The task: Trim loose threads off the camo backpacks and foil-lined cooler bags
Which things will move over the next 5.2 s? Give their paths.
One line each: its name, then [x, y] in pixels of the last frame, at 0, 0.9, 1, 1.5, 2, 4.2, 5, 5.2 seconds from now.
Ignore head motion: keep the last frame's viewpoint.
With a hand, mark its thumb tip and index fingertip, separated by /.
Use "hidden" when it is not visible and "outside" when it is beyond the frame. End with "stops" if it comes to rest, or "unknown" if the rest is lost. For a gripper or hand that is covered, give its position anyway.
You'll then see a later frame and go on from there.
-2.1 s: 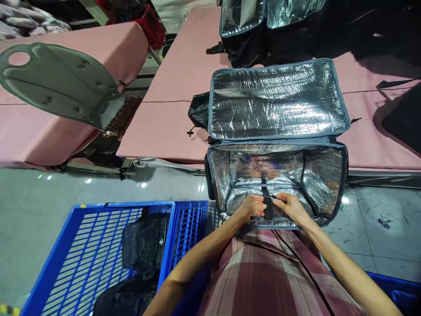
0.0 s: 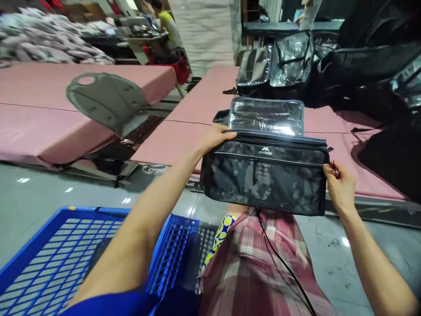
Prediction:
camo foil-lined cooler bag: [265, 165] [291, 177] [289, 165] [288, 151] [282, 145] [278, 182] [278, 173] [277, 177]
small black thread snips: hidden [250, 168] [305, 179] [314, 126] [379, 145] [342, 188] [348, 197] [348, 198]
left hand: [234, 134]/[232, 140] [270, 144]/[264, 147] [258, 132]/[255, 134] [236, 121]/[237, 125] [236, 134]/[234, 142] [229, 173]/[229, 164] [224, 161]/[229, 155] [237, 164]/[239, 157]

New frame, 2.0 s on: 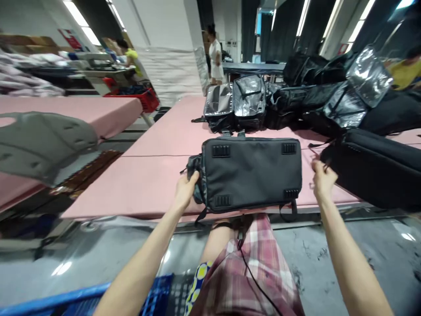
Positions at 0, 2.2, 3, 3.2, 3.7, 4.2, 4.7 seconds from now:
camo foil-lined cooler bag: [249, 174] [251, 213] [247, 207] stops
small black thread snips: [325, 165] [309, 208] [315, 217] [315, 219] [270, 199] [269, 202] [269, 205]
left hand: [199, 171]/[199, 177] [196, 214]/[198, 201] [185, 206]/[191, 197] [202, 204]/[204, 195] [239, 205]/[244, 202] [245, 195]/[242, 202] [241, 193]/[242, 196]
right hand: [315, 161]/[311, 162] [296, 212]/[295, 201] [303, 216]/[302, 211] [302, 218]/[303, 212] [257, 198]/[257, 206] [258, 203]/[258, 206] [265, 204]/[266, 198]

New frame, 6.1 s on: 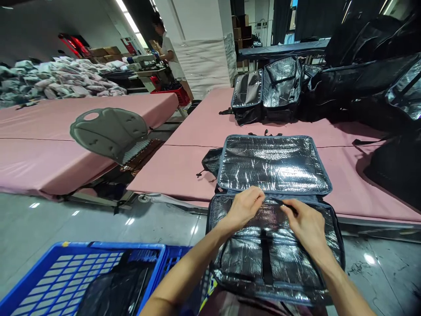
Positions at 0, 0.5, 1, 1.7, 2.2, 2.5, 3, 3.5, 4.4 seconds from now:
small black thread snips: [282, 204] [278, 209] [258, 200] [257, 199] [257, 200] [257, 199] [269, 202] [301, 196] [291, 201]
left hand: [260, 197]/[261, 201] [237, 209]/[244, 207] [237, 210]/[243, 206] [244, 193]/[243, 195] [244, 193]/[244, 194] [244, 191]/[245, 193] [236, 198]/[237, 192] [262, 192]/[259, 196] [261, 201]/[269, 202]
right hand: [285, 204]/[284, 201] [285, 207]/[275, 201] [259, 201]/[261, 200] [259, 201]/[261, 199] [259, 201]/[261, 199] [258, 200]/[260, 199] [266, 197]/[267, 198] [297, 199]/[294, 195] [290, 200]/[290, 199]

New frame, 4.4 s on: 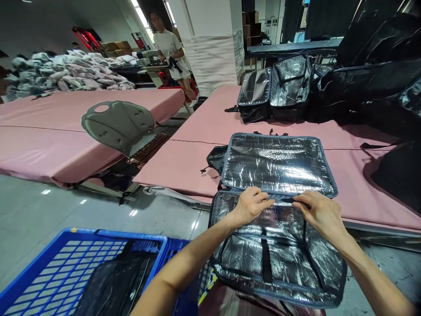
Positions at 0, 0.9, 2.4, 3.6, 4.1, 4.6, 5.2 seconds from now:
camo foil-lined cooler bag: [279, 212] [281, 209] [272, 205] stops
small black thread snips: [296, 202] [279, 187] [253, 171] [296, 179] [279, 178] [277, 180] [282, 179]
left hand: [265, 200]/[274, 202] [240, 183]/[235, 181] [245, 172]/[246, 175] [269, 178]/[267, 180] stops
right hand: [295, 201]/[295, 201] [288, 189]/[275, 185] [259, 167]/[256, 170] [289, 184]/[292, 187] [289, 177]/[283, 177] [287, 180]/[283, 182] [286, 180]/[283, 179]

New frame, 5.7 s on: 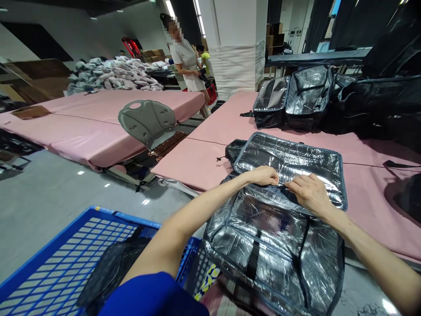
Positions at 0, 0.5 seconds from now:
small black thread snips: [284, 186] [298, 191]
right hand: [294, 184]/[290, 186] [309, 188]/[301, 188]

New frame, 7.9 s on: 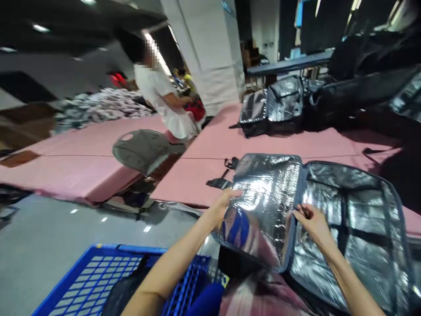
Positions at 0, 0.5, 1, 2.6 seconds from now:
small black thread snips: [305, 212] [316, 214] [312, 208] [311, 215]
right hand: [298, 216]/[299, 216] [317, 217]/[320, 211] [316, 211]/[317, 209] [309, 215]/[309, 213]

